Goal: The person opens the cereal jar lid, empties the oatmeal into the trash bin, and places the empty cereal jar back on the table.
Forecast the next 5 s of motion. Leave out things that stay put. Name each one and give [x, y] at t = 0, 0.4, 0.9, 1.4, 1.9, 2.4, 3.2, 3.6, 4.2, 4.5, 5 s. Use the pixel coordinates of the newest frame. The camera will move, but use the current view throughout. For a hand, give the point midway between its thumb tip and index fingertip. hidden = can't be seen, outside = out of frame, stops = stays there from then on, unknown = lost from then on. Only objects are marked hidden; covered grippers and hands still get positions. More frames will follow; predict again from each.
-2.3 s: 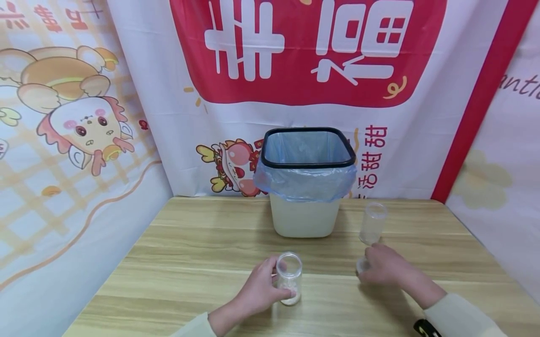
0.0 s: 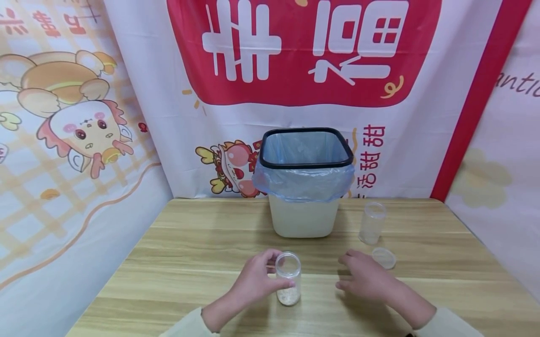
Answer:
clear plastic cereal jar: [289, 278] [290, 272] [296, 275] [299, 278] [299, 279] [298, 279] [301, 278] [301, 278] [304, 277] [305, 276] [311, 270]
left hand: [286, 269] [284, 263] [285, 267] [287, 271] [287, 273] [287, 272] [267, 211] [267, 175] [276, 161] stops
right hand: [333, 271] [325, 267] [309, 270] [298, 277] [294, 281] [293, 281] [295, 281] [295, 283] [298, 282] [299, 281] [305, 275]

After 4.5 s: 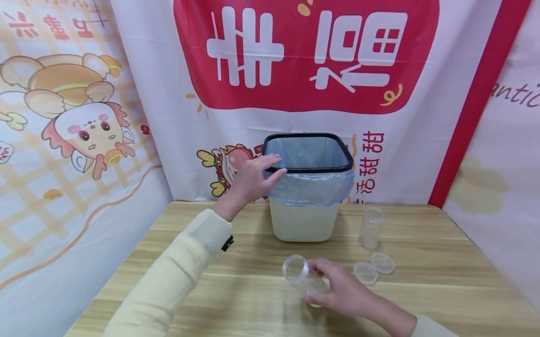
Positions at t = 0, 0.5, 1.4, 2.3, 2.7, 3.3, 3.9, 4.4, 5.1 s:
clear plastic cereal jar: [305, 279] [312, 273] [336, 225] [342, 132] [334, 129] [328, 136] [322, 142] stops
right hand: [300, 284] [306, 278] [327, 230] [338, 139] [331, 134] [327, 138] [322, 143] stops

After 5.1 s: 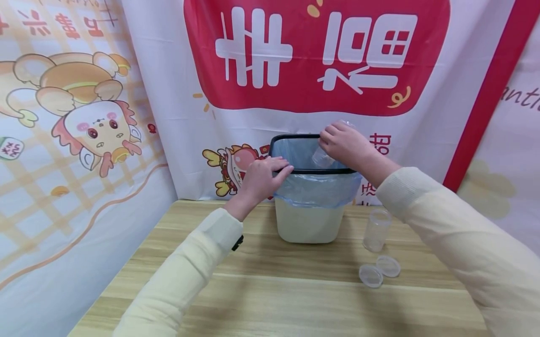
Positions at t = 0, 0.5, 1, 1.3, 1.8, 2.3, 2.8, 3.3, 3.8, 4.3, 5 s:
clear plastic cereal jar: [332, 144] [332, 140] [330, 139] [328, 139] [327, 141] [328, 128] [330, 126] [330, 125] [326, 141] [328, 137] [328, 136]
right hand: [328, 145] [325, 141] [323, 141] [324, 143] [323, 145] [324, 135] [324, 134] [326, 134] [324, 142] stops

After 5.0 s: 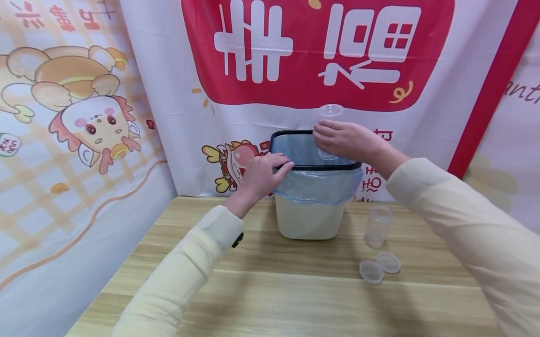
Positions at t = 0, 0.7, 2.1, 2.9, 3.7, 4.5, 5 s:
clear plastic cereal jar: [329, 132] [339, 124] [359, 136] [377, 161] [381, 189] [369, 220] [362, 233]
right hand: [326, 137] [333, 129] [359, 142] [371, 163] [372, 188] [360, 218] [356, 232]

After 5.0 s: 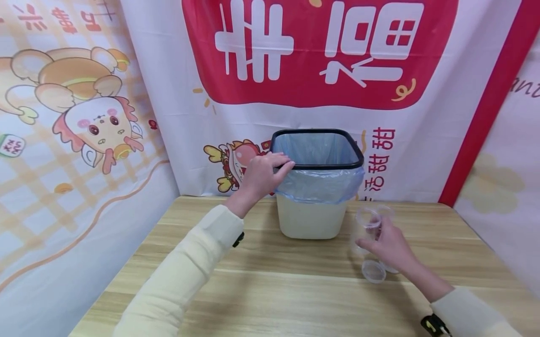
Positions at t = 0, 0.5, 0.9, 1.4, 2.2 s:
right hand: [358, 232] [356, 241] stops

